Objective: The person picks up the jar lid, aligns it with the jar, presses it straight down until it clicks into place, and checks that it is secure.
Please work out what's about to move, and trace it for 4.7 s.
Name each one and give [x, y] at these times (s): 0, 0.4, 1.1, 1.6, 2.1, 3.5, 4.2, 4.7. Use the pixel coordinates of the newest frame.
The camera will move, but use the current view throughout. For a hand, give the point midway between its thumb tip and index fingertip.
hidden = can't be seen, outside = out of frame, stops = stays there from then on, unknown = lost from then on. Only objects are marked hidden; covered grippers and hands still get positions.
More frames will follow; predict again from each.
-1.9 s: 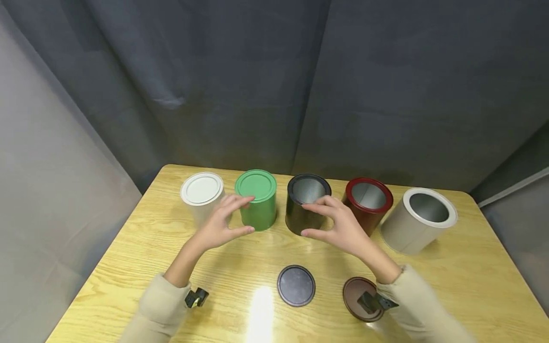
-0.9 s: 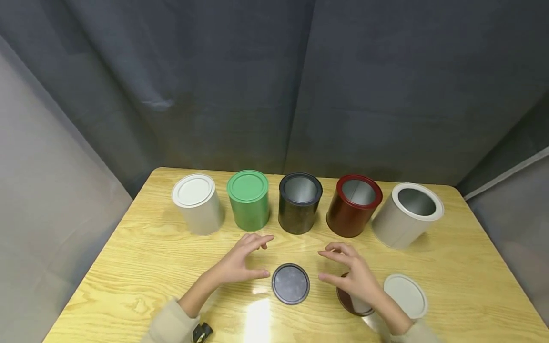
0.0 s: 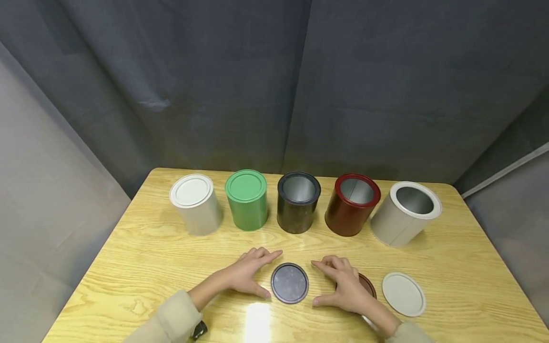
black round jar lid: [289, 283] [289, 283] [289, 283] [289, 283] [291, 284] [292, 283] [294, 276] [294, 271]
left hand: [284, 271] [286, 272] [286, 278] [289, 275] [290, 276] [289, 274] [289, 266] [290, 262]

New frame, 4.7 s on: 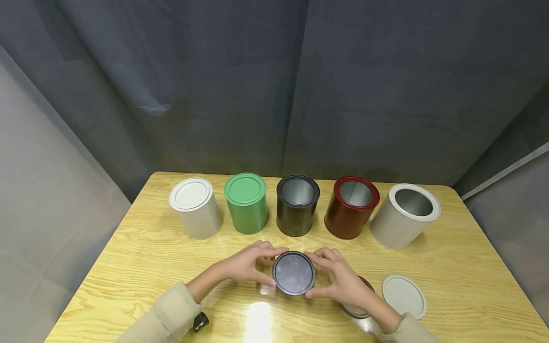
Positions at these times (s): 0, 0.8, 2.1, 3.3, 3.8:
black round jar lid: [293, 273] [295, 264] [299, 243] [299, 206] [300, 191]
left hand: [289, 264] [289, 254] [290, 236] [291, 206] [293, 188]
right hand: [311, 272] [313, 263] [318, 243] [319, 208] [321, 193]

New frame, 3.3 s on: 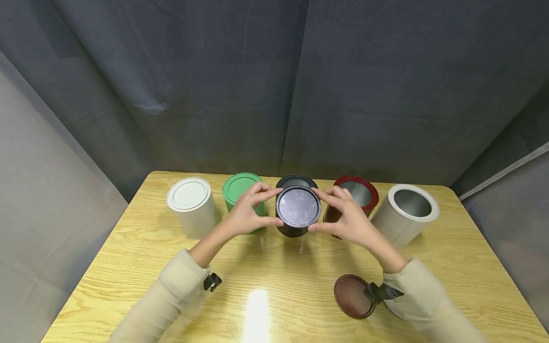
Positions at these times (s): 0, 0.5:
black round jar lid: [298, 207] [299, 191]
left hand: [290, 206] [292, 189]
right hand: [318, 208] [320, 193]

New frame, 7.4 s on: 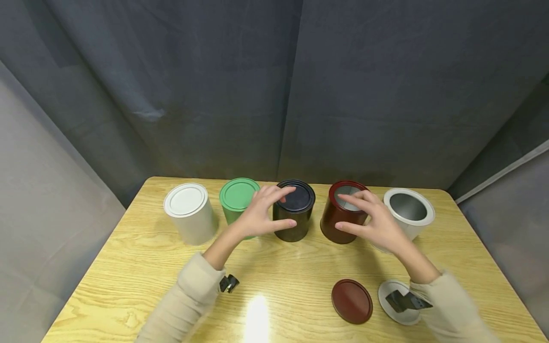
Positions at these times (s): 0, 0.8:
left hand: [302, 205] [314, 221]
right hand: [345, 210] [364, 224]

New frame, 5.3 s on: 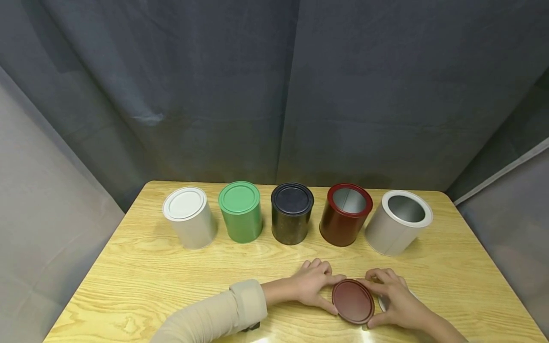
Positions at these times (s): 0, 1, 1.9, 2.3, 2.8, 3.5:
dark red round jar lid: [353, 301] [356, 291] [358, 275] [358, 268] [359, 255] [360, 238]
left hand: [349, 291] [350, 281] [351, 267] [351, 259] [349, 249] [349, 232]
right hand: [365, 298] [370, 290] [373, 276] [374, 268] [374, 256] [376, 240]

